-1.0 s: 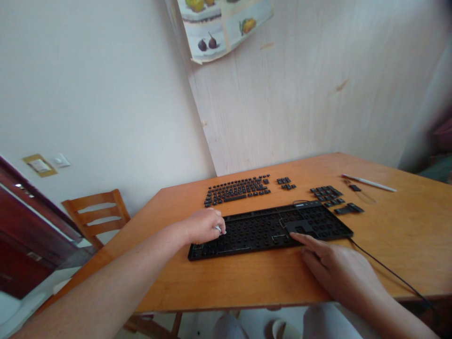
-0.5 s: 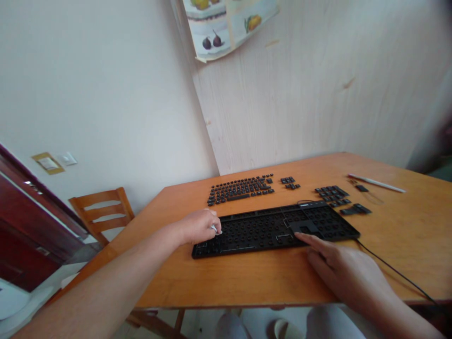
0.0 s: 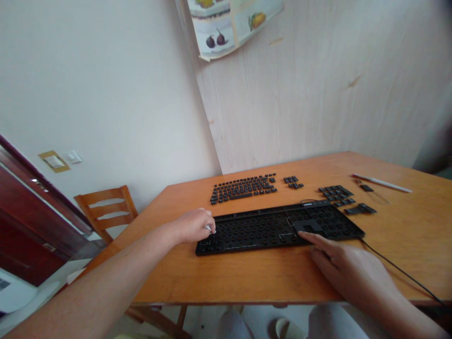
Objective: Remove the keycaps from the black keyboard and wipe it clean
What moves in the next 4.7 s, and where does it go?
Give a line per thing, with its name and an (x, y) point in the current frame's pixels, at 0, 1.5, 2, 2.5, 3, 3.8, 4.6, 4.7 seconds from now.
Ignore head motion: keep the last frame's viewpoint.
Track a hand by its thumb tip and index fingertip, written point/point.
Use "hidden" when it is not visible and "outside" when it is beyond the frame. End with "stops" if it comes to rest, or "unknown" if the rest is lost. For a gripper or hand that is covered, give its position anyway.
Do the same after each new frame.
crumpled white wipe: (209, 230) (212, 220) (230, 226) (274, 222) (281, 225) (278, 226) (272, 228) (271, 228)
left hand: (206, 231)/(213, 235) (224, 212)/(224, 210) (244, 219)/(243, 217) (271, 222)/(278, 225) (280, 226)/(286, 230) (276, 227)/(282, 231) (267, 228)/(275, 234) (267, 227)/(274, 234)

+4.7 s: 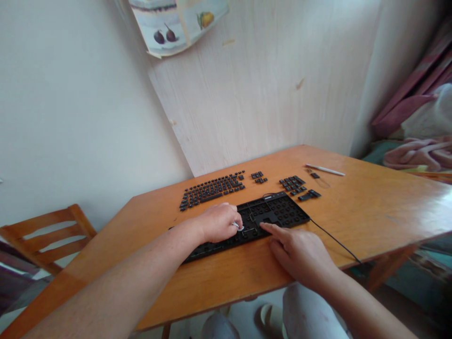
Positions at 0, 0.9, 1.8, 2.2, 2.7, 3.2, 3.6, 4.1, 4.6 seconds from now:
crumpled white wipe: (238, 227) (234, 225) (235, 226) (229, 229) (223, 230) (215, 233) (206, 236) (195, 240) (183, 244)
left hand: (234, 227)/(242, 232) (232, 230)/(236, 231) (231, 226)/(236, 229) (226, 230)/(231, 234) (219, 232)/(226, 236) (211, 236)/(218, 239) (201, 239)/(209, 242) (190, 244)/(198, 246) (178, 247)/(188, 250)

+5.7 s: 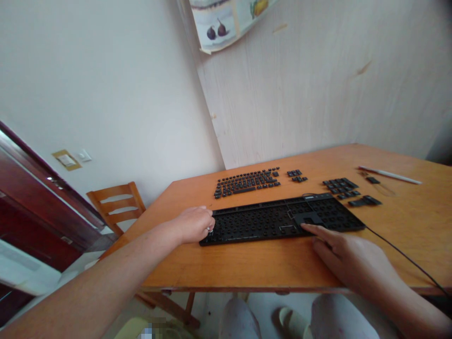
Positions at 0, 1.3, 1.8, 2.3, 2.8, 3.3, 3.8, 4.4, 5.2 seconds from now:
crumpled white wipe: (210, 230) (266, 219) (271, 225) (262, 226) (251, 227) (237, 228) (220, 231) (213, 232) (210, 232)
left hand: (204, 229)/(209, 235) (271, 222)/(272, 224) (268, 226)/(274, 231) (259, 229)/(266, 232) (248, 230)/(255, 234) (235, 232)/(241, 236) (218, 234)/(225, 239) (213, 236)/(217, 238) (208, 237)/(213, 238)

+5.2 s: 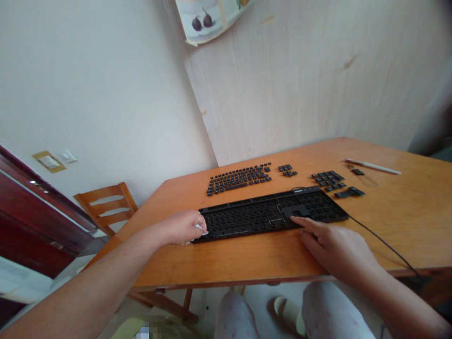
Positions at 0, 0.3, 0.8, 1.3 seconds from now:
left hand: (199, 235)/(205, 236) (197, 235)/(203, 236) (196, 233)/(201, 235) (207, 215)/(207, 213)

